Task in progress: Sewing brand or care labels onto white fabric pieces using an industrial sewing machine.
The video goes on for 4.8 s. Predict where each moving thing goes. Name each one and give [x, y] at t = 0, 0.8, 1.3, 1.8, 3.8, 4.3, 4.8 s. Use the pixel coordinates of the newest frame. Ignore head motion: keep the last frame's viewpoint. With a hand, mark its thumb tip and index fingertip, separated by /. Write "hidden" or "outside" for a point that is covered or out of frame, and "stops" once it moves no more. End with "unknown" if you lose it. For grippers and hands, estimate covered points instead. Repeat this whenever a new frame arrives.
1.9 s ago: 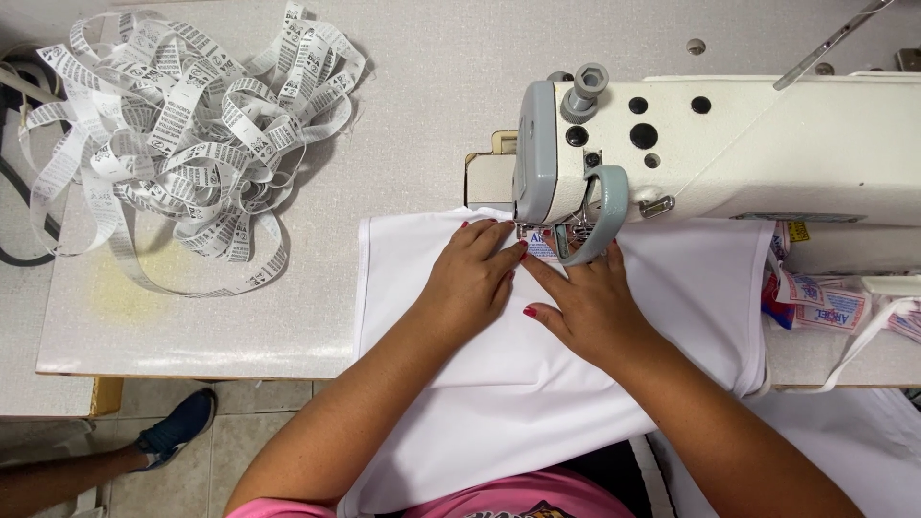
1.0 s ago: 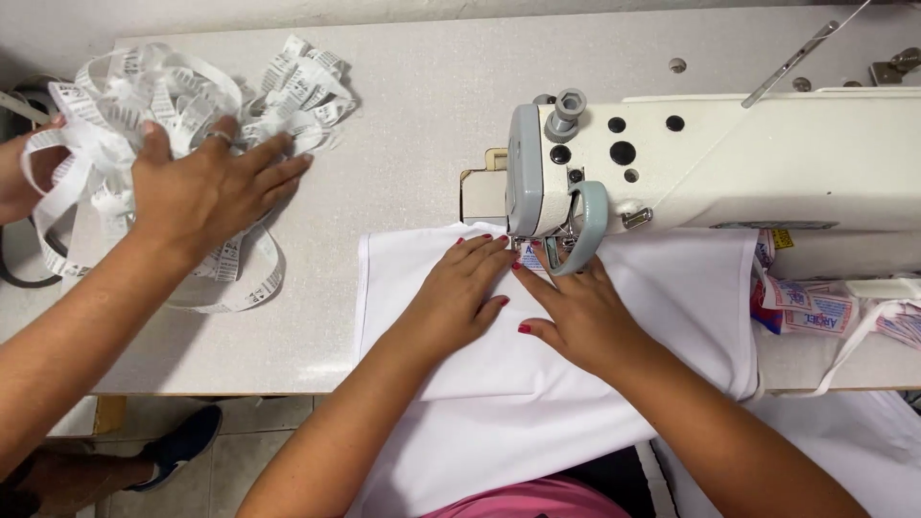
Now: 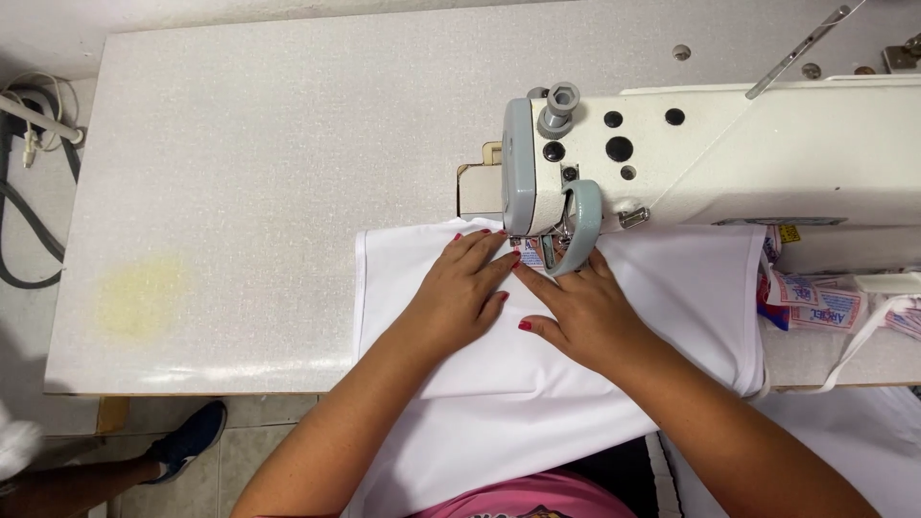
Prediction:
white fabric bib: [541, 357] [540, 358] [546, 354] [546, 357] [541, 359] [536, 361] [518, 409]
left hand: [501, 293]/[516, 256] [499, 292]/[517, 256] [503, 293]/[519, 265] [503, 295]/[519, 268] [502, 300]/[519, 257] [499, 305]/[520, 263] [454, 410]/[478, 360]
right hand: [524, 315]/[512, 259] [524, 316]/[512, 260] [903, 317]/[900, 309] unknown

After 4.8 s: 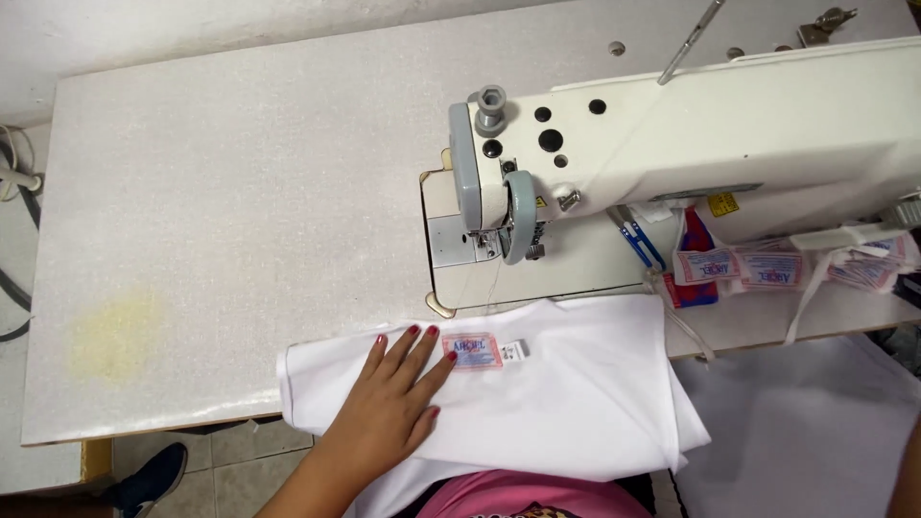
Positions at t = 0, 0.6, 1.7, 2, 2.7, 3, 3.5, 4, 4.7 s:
white fabric bib: [497, 400] [497, 413] [485, 410] [480, 410] [482, 421] [477, 426] [481, 429] [477, 435] [475, 428]
blue thread snips: [638, 242] [637, 258] [537, 327] [531, 338] [534, 457] [556, 370] hidden hidden [481, 328]
left hand: [436, 408]/[454, 358] [445, 320]/[468, 316] [485, 331]/[484, 324] [486, 326]/[478, 324] [472, 298]/[477, 301] [465, 289]/[481, 298] [459, 283]/[469, 291] [448, 338]/[448, 342] [446, 319]/[439, 325]

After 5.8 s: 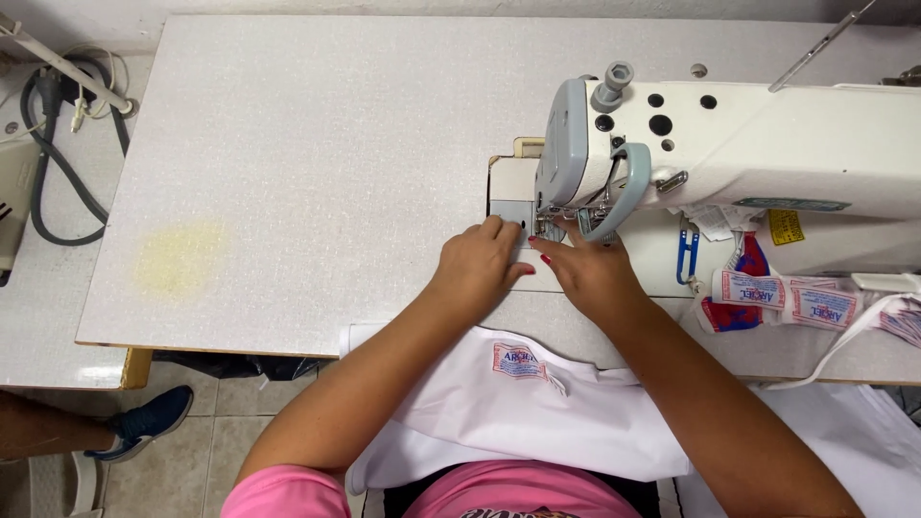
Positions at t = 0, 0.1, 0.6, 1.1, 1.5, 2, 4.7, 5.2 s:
white fabric bib: [515, 407] [515, 407] [515, 407] [523, 421] [514, 449] [523, 472] outside outside
left hand: [524, 264]/[513, 238] [520, 250]/[522, 247] [452, 138]/[453, 135] [415, 372]/[412, 329] [373, 419]/[352, 375] [307, 462]/[296, 455] outside [295, 462]/[253, 455]
right hand: [551, 251]/[533, 238] [552, 248]/[531, 237] [584, 273]/[571, 255] [642, 377]/[644, 374] [686, 478]/[673, 473] [738, 459]/[717, 433] outside [371, 422]/[360, 406]

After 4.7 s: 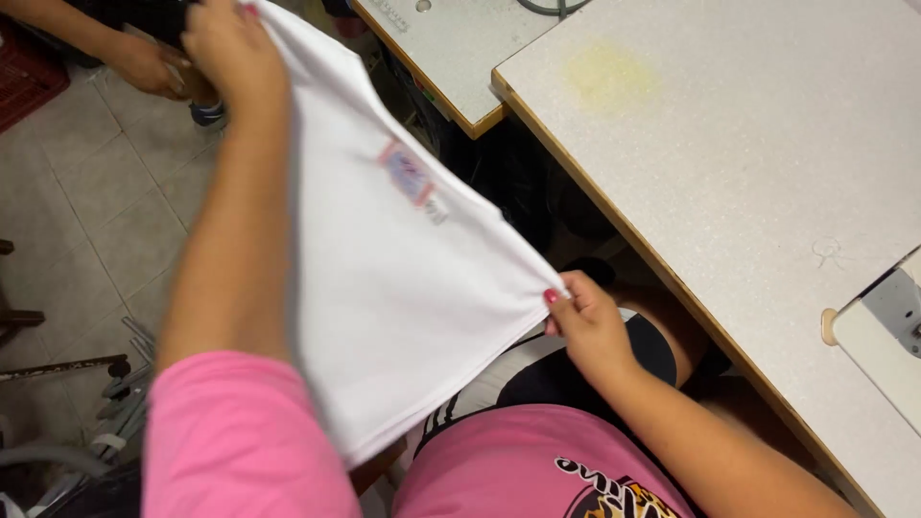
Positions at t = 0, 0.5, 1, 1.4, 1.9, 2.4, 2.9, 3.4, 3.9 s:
white fabric bib: [396, 259] [429, 269] [429, 284] [430, 281] [411, 258] [423, 271] [457, 257] [545, 260] [463, 265]
left hand: [230, 62]/[252, 71] [489, 281]/[466, 248] [385, 226]/[358, 214] [355, 235]/[353, 251] [325, 196]/[326, 201] [509, 258]/[492, 227] [527, 284]/[517, 254] [644, 349]/[655, 329] outside
right hand: [550, 294]/[542, 295] [591, 314]/[590, 297] [629, 368]/[622, 356] [510, 274]/[526, 253] [524, 256]/[514, 248] [660, 386]/[663, 366] outside outside outside

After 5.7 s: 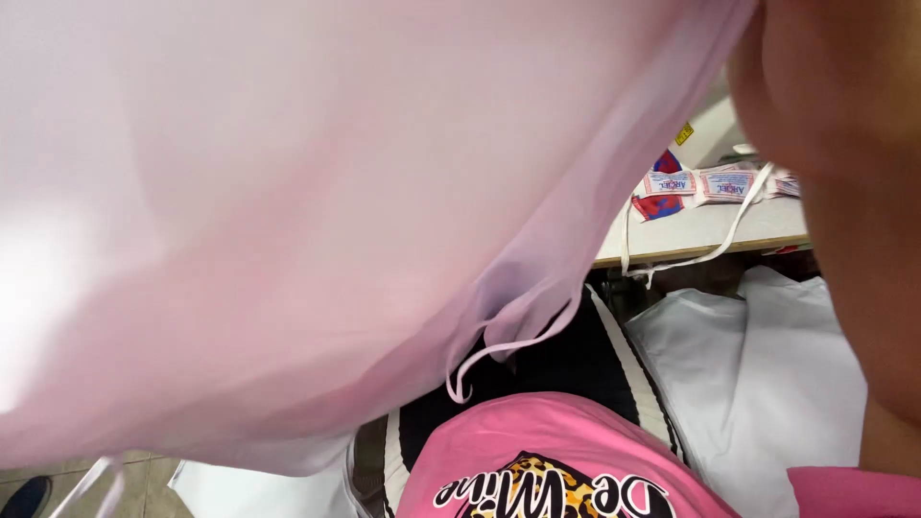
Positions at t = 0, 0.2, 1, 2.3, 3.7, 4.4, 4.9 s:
white fabric bib: hidden [418, 356] [465, 274] [479, 197] [465, 210] stops
pink and blue brand label: [668, 184] [668, 184] [668, 184] [675, 178] [502, 270] [503, 241] [475, 234]

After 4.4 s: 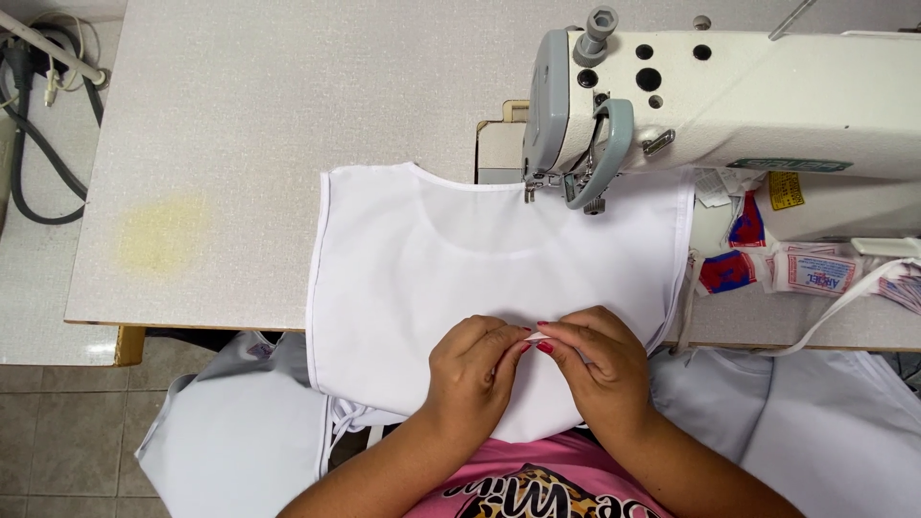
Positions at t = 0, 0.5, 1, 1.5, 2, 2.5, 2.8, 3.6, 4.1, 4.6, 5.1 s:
pink and blue brand label: [535, 338] [499, 303] [511, 219] [495, 214] [498, 223] [500, 215] [501, 208] stops
left hand: [522, 336]/[528, 330] [515, 266]/[517, 270] [516, 212]/[510, 208] [499, 262]/[489, 226] [501, 270]/[490, 232] [501, 261]/[493, 224] [501, 254]/[495, 217] [514, 275]/[505, 224] [547, 376]/[553, 349] [560, 359]/[559, 358] [538, 372]/[529, 322]
right hand: [547, 337]/[540, 324] [564, 304]/[560, 286] [548, 235]/[523, 225] [545, 241]/[516, 223] [549, 253]/[519, 234] [548, 244]/[521, 227] [553, 234]/[528, 218] [745, 191]/[734, 211] [756, 190]/[759, 213] [569, 367]/[561, 359] [554, 359]/[554, 354]

